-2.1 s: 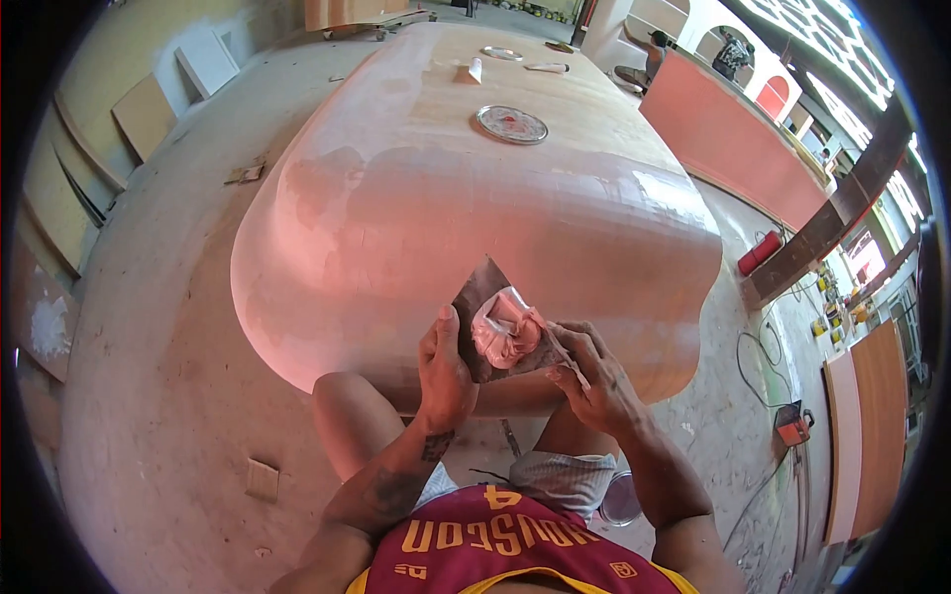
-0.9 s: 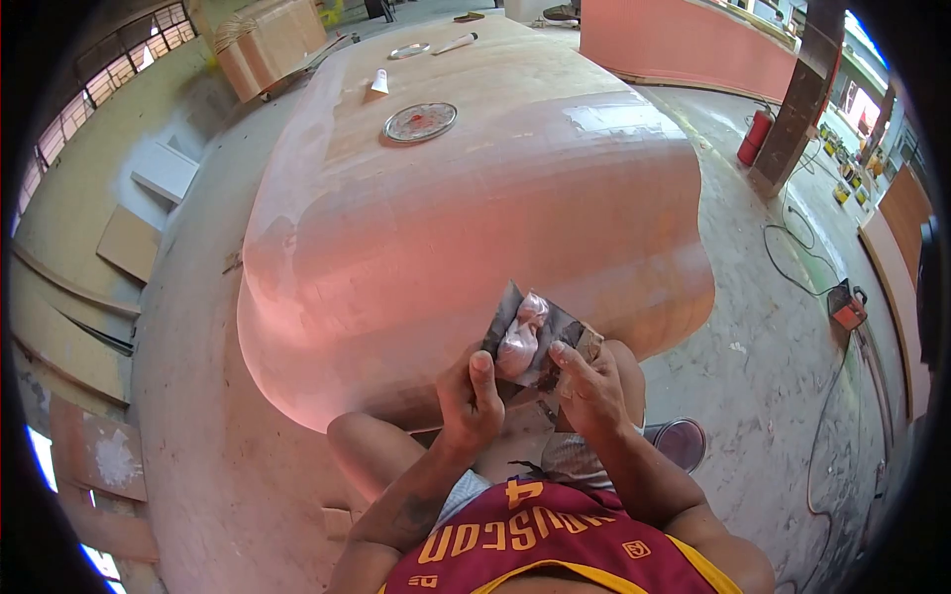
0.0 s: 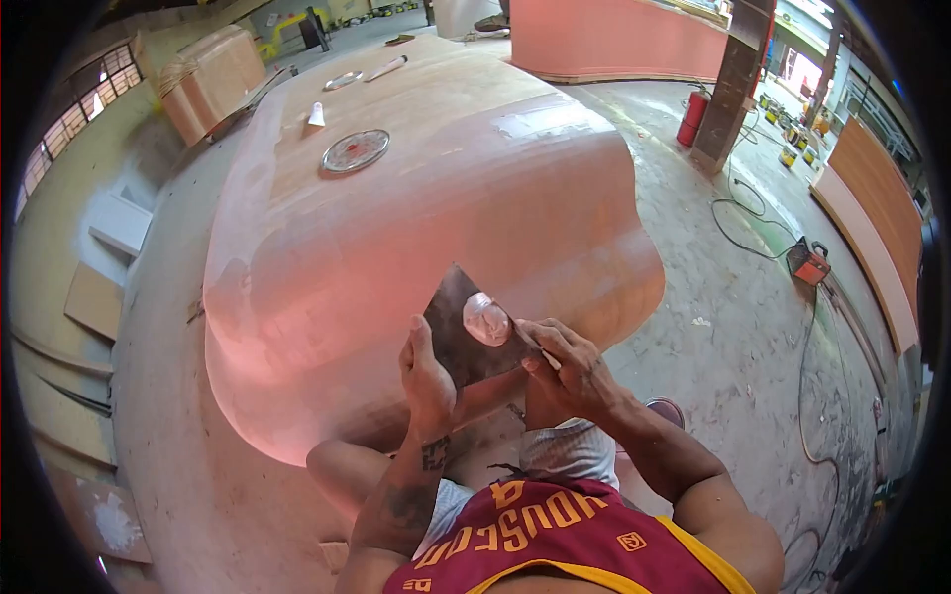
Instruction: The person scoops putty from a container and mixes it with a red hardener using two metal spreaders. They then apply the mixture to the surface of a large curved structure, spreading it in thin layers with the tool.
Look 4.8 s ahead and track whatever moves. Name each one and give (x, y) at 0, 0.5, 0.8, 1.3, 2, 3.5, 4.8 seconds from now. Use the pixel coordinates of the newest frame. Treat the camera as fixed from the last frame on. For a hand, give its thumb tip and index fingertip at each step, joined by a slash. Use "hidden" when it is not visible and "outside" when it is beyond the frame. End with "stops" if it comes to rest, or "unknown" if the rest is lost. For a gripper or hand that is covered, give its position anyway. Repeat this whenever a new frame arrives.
wide metal spreader: (470, 330) (429, 328) (474, 366) (476, 361) (446, 342) (501, 321) (542, 341)
small metal spreader: (532, 342) (517, 366) (529, 377) (515, 365) (549, 343) (567, 355) (575, 100)
left hand: (410, 321)/(440, 317) (373, 337)/(396, 371) (445, 381)/(449, 410) (439, 356)/(473, 345) (383, 339)/(413, 318) (466, 327)/(487, 334) (527, 329)/(521, 360)
right hand: (527, 359)/(522, 331) (548, 369)/(541, 361) (531, 376)/(517, 365) (531, 393)/(519, 366) (560, 364)/(554, 335) (582, 358)/(570, 347) (593, 108)/(580, 96)

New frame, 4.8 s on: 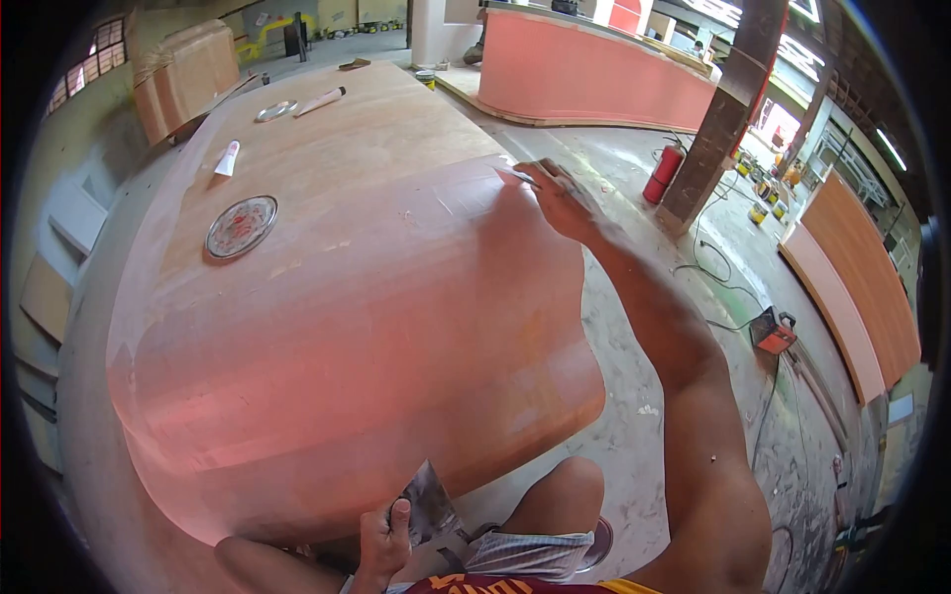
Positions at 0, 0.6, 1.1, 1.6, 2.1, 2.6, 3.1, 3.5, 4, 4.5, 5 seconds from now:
wide metal spreader: (426, 508) (419, 501) (415, 508) (407, 509) (411, 524) (407, 533) (410, 539) (418, 534) (437, 519) (472, 478) (455, 476)
small metal spreader: (514, 177) (550, 242) (519, 161) (513, 185) (537, 207) (564, 257) (565, 296) (572, 331) (575, 386) (505, 488) (494, 493)
left hand: (404, 502)/(403, 521) (397, 497)/(392, 520) (394, 505)/(388, 527) (385, 508)/(388, 516) (388, 522)/(388, 535) (386, 530)/(387, 541) (392, 536)/(385, 551) (397, 530)/(390, 545) (394, 501)/(416, 500) (431, 462)/(464, 450) (421, 467)/(453, 454)
right hand: (538, 189)/(522, 171) (561, 268)/(561, 255) (543, 167)/(515, 160) (525, 183)/(508, 181) (560, 217)/(538, 207) (572, 283)/(556, 250) (574, 327)/(559, 295) (570, 361)/(564, 332) (599, 401)/(580, 387) (532, 508)/(507, 488) (510, 523)/(488, 493)

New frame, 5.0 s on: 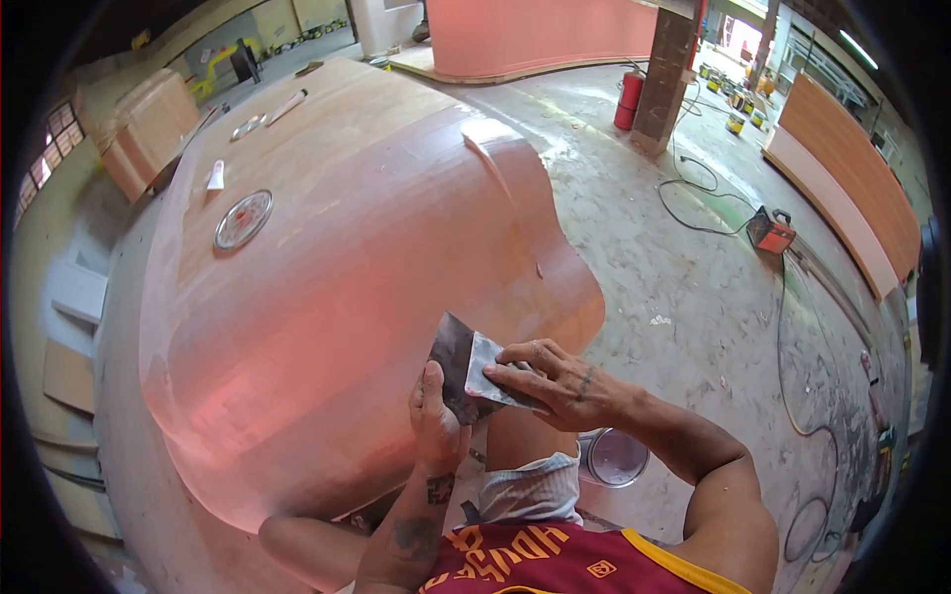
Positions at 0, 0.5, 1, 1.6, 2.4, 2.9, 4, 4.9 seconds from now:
wide metal spreader: (461, 368) (466, 347) (426, 359) (419, 373) (413, 418) (416, 420) (435, 402) (410, 408)
small metal spreader: (496, 373) (516, 329) (457, 113) (460, 137) (515, 201) (533, 256) (496, 421) (523, 132)
left hand: (428, 364)/(456, 349) (414, 338)/(438, 321) (383, 352)/(402, 340) (377, 367)/(397, 356) (370, 414)/(386, 405) (373, 414)/(387, 402) (383, 391)/(414, 367) (359, 396)/(382, 379)
right hand: (521, 407)/(487, 368) (535, 349)/(511, 318) (485, 110)/(453, 111) (482, 132)/(459, 131) (532, 227)/(503, 199) (544, 278)/(521, 255) (492, 443)/(480, 412) (545, 144)/(512, 125)

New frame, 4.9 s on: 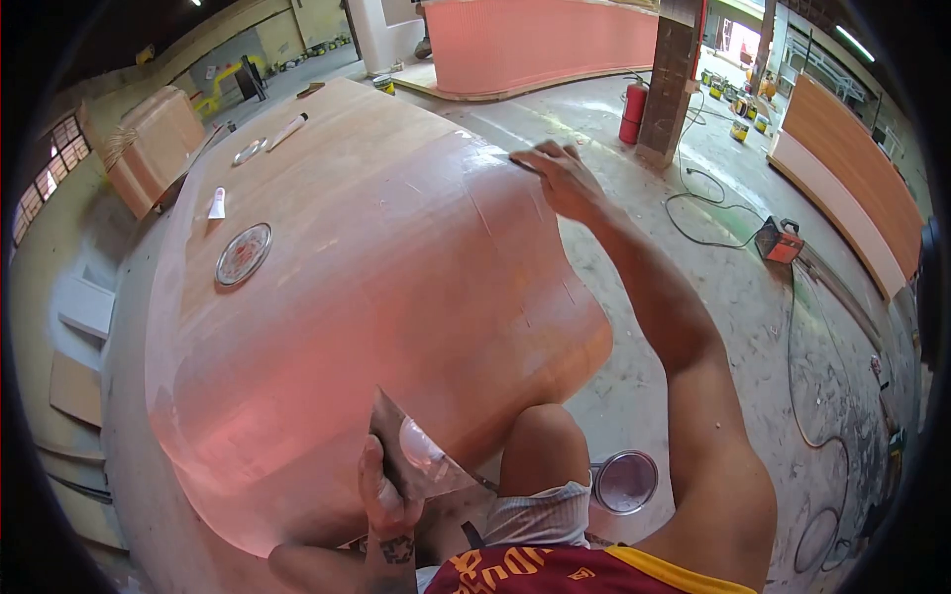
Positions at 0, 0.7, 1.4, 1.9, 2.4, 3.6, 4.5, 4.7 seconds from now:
wide metal spreader: (413, 453) (421, 458) (431, 466) (441, 441) (439, 449) (388, 464) (382, 476) (417, 477)
small metal spreader: (525, 163) (546, 237) (586, 345) (520, 436) (497, 463) (509, 238) (439, 471) (453, 398)
left hand: (361, 442)/(384, 424) (378, 448)/(395, 435) (385, 463)/(400, 444) (391, 438)/(417, 412) (387, 434)/(424, 416) (344, 457)/(367, 437) (362, 491)/(379, 477) (391, 477)/(401, 472)
right hand: (548, 175)/(513, 156) (567, 258)/(539, 236) (615, 344)/(588, 341) (524, 468)/(516, 433) (491, 464)/(475, 444) (527, 260)/(512, 223) (447, 482)/(435, 468) (473, 401)/(467, 387)

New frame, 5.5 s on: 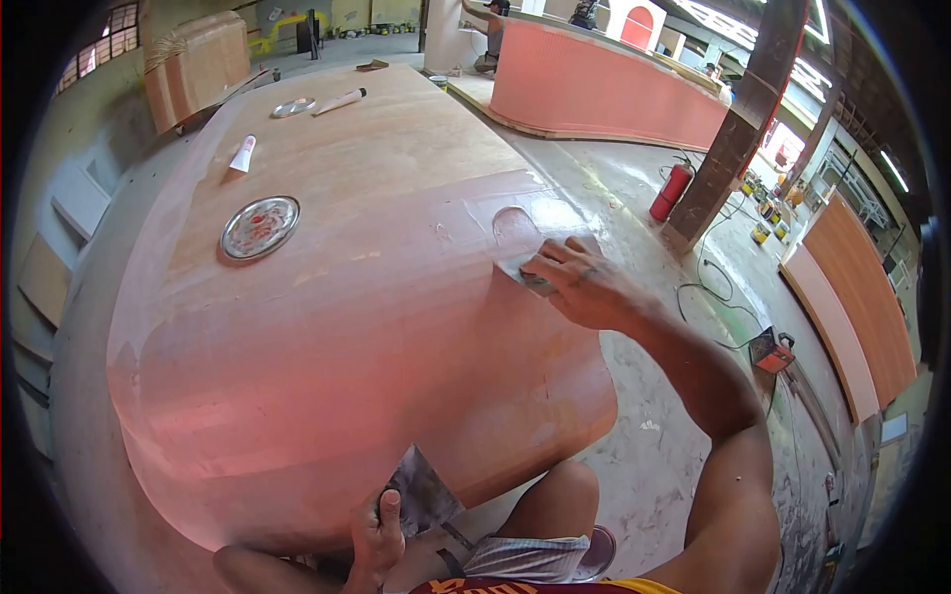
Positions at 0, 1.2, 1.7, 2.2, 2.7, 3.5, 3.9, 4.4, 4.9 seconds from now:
wide metal spreader: (419, 493) (429, 510) (430, 525) (433, 535) (475, 482) (504, 493) (457, 503) (430, 490) (431, 502)
small metal spreader: (523, 270) (541, 290) (546, 337) (546, 384) (538, 461) (542, 481) (637, 288) (531, 205) (552, 249)
left hand: (390, 492)/(398, 501) (401, 510)/(403, 524) (401, 525)/(396, 539) (402, 535)/(398, 550) (435, 471)/(460, 452) (464, 476)/(495, 459) (409, 489)/(432, 474) (388, 485)/(404, 471) (385, 493)/(403, 480)
right hand: (555, 289)/(530, 272) (558, 312)/(538, 286) (554, 368)/(538, 339) (558, 407)/(539, 383) (574, 479)/(549, 460) (536, 499)/(538, 475) (635, 294)/(632, 261) (557, 206)/(534, 198) (569, 259)/(557, 241)

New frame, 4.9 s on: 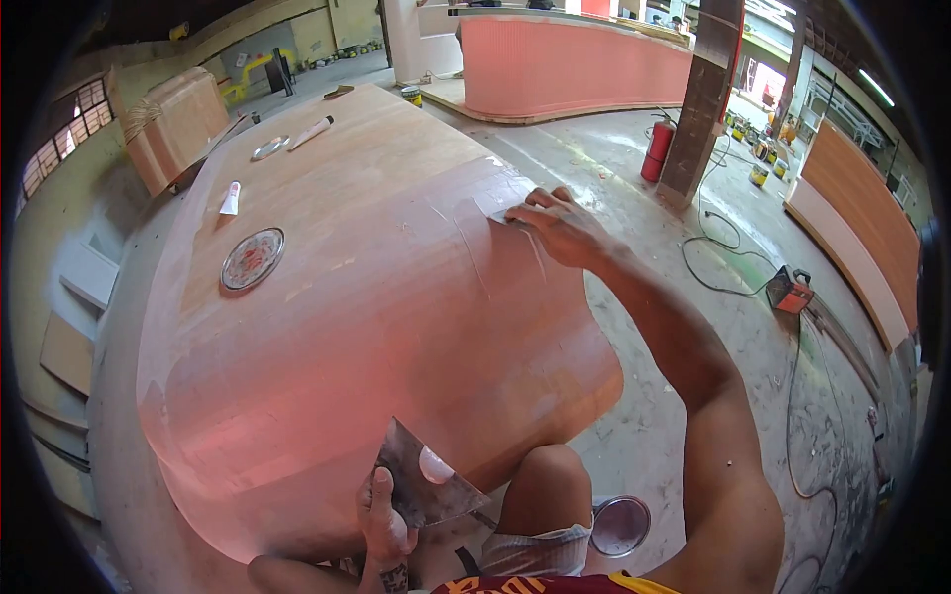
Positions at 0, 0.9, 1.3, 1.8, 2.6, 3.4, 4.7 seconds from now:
wide metal spreader: (422, 478) (427, 494) (430, 499) (466, 464) (390, 507) (346, 501) (407, 477)
small metal spreader: (508, 223) (557, 334) (573, 388) (561, 490) (468, 308) (456, 218) (479, 495)
left hand: (375, 471)/(396, 461) (384, 486)/(399, 467) (393, 496)/(396, 467) (406, 454)/(440, 432) (338, 497)/(365, 476) (300, 491)/(321, 473) (347, 468)/(381, 441)
right hand: (526, 229)/(512, 214) (574, 357)/(549, 339) (595, 393)/(574, 387) (556, 505)/(553, 485) (515, 337)/(470, 315) (481, 215)/(460, 210) (503, 526)/(487, 496)

